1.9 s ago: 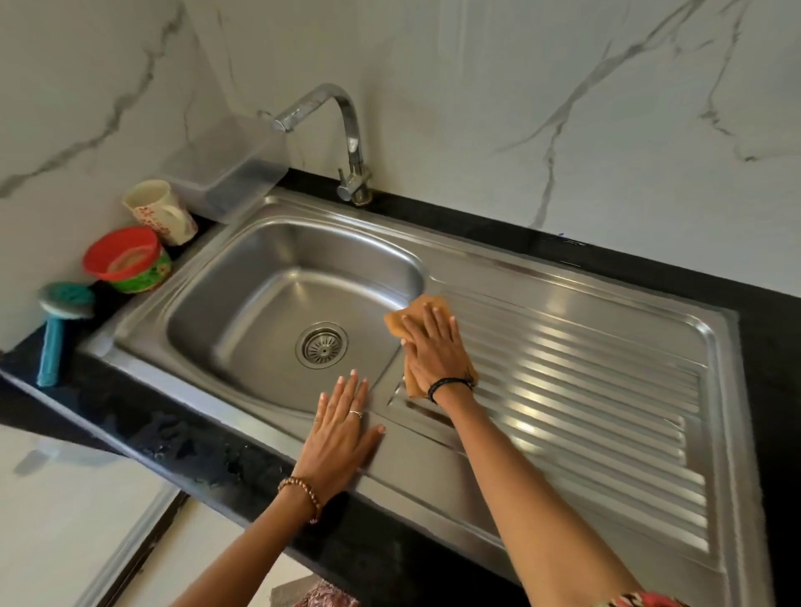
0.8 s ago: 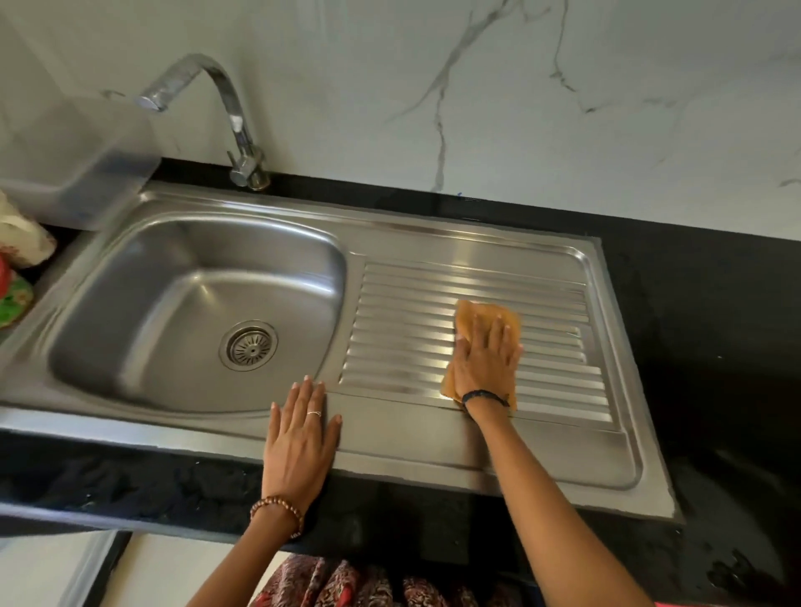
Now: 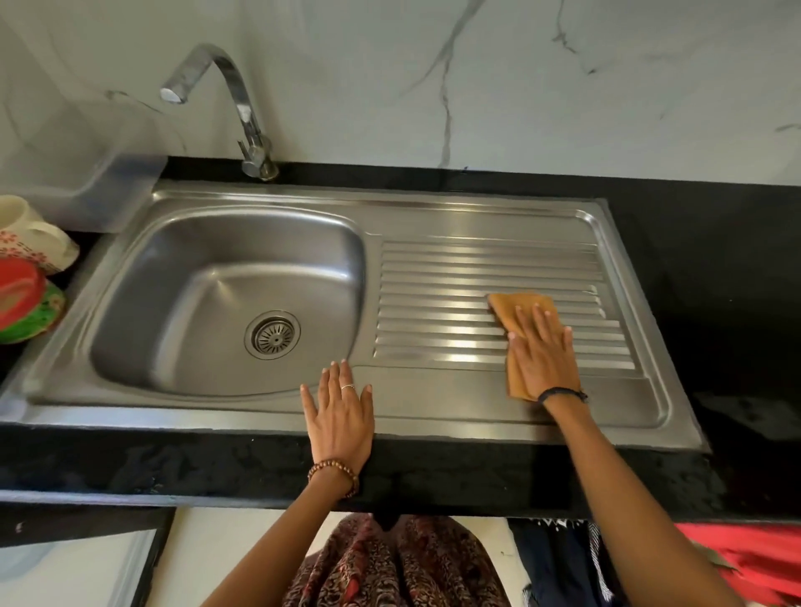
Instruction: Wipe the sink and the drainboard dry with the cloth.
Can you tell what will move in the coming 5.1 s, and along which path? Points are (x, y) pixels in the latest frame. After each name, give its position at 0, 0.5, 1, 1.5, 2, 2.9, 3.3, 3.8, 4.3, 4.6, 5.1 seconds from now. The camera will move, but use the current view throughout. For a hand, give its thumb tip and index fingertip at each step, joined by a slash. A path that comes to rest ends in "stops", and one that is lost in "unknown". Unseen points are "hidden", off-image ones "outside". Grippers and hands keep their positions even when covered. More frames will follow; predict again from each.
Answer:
orange cloth: (526, 334) (607, 370) (407, 370) (366, 291) (356, 238) (361, 410) (224, 407) (55, 388) (31, 379) (52, 356) (82, 333)
left hand: (365, 382)/(339, 355) (344, 386)/(331, 367) (333, 387)/(328, 386) (324, 376)/(326, 383) (321, 369)/(321, 383) (202, 421)/(169, 406) (101, 423)/(62, 413) outside outside outside (12, 377)/(10, 365)
right hand: (515, 334)/(521, 304) (586, 372)/(610, 351) (395, 380)/(398, 342) (355, 295)/(350, 277) (353, 255)/(339, 234) (361, 439)/(330, 429) (217, 429)/(191, 421) (30, 419)/(4, 401) (29, 410)/outside (59, 370)/(58, 343) (63, 334)/(82, 338)

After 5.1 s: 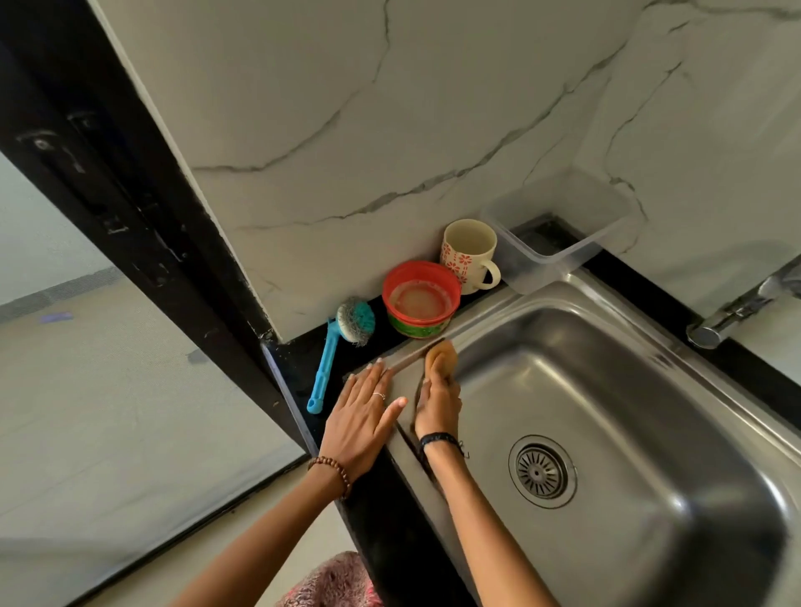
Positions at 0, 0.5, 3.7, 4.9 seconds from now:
orange cloth: (439, 364) (513, 326) (454, 463) outside
left hand: (405, 402)/(392, 358) (449, 395)/(439, 351) (437, 390)/(463, 364) (553, 595)/(529, 581)
right hand: (433, 359)/(432, 362) (522, 300)/(518, 316) (482, 472)/(488, 465) outside/(642, 605)

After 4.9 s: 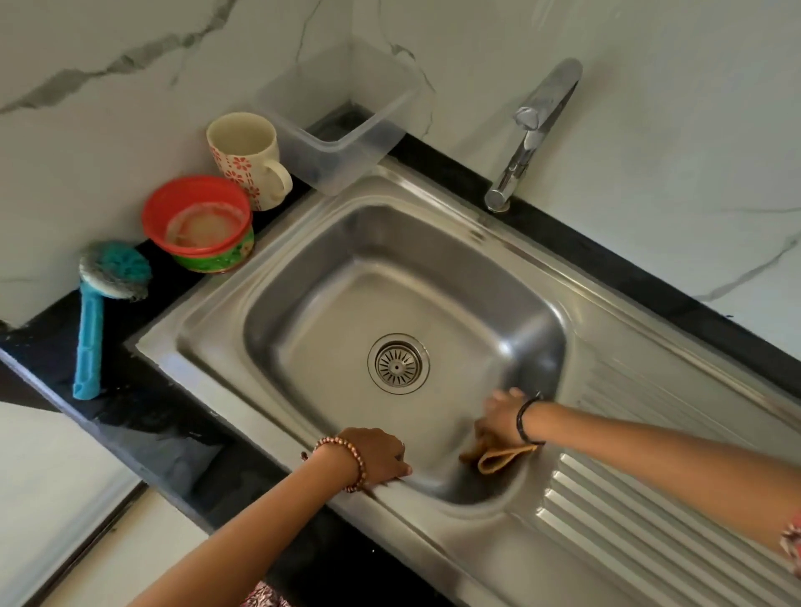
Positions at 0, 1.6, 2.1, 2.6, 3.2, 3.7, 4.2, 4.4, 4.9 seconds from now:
orange cloth: (496, 451) hidden hidden (329, 299) (431, 322) (454, 408) (350, 353) (320, 381) (426, 456)
left hand: (409, 462)/(393, 460) (279, 320)/(282, 313) (274, 319)/(290, 312) (269, 313)/(288, 304) (271, 315)/(291, 307) (270, 322)/(293, 309) (274, 324)/(296, 312) (271, 326)/(294, 313) (267, 324)/(293, 316)

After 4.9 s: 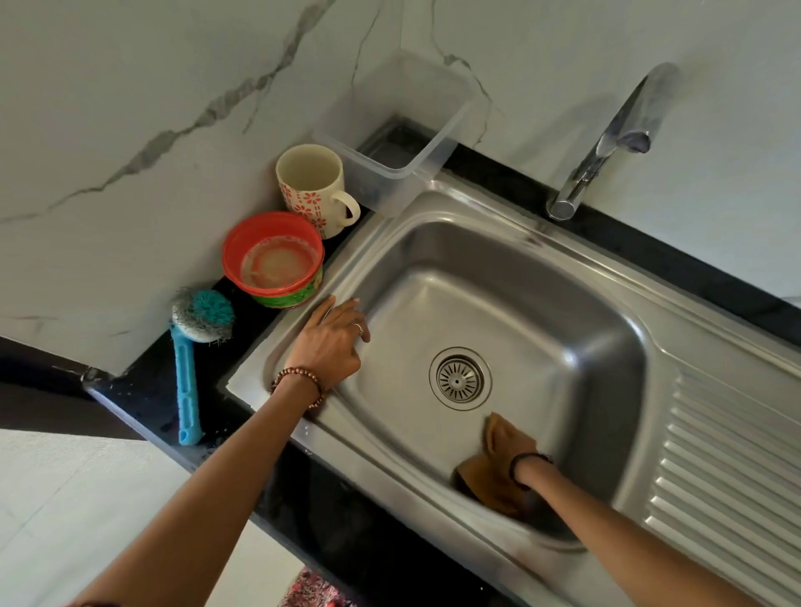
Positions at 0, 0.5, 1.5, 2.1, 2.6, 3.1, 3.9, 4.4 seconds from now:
orange cloth: (493, 471) (366, 404) (422, 288) (419, 63) (388, 164) (409, 148) stops
blue dish brush: (189, 354) (189, 354) (189, 354) (189, 354) (189, 354) (189, 354) (169, 360) (254, 266)
left hand: (339, 353)/(362, 343) (349, 346)/(365, 339) (338, 258)/(371, 242) (355, 146)/(347, 133) (356, 162)/(346, 127) (307, 184)/(307, 189) (122, 418)/(137, 392) (212, 314)/(207, 269)
right hand: (481, 450)/(482, 439) (359, 388)/(357, 405) (427, 246)/(416, 243) (441, 8)/outside (408, 121)/(407, 129) (334, 122)/(334, 121) (156, 402)/(193, 381) (250, 284)/(263, 313)

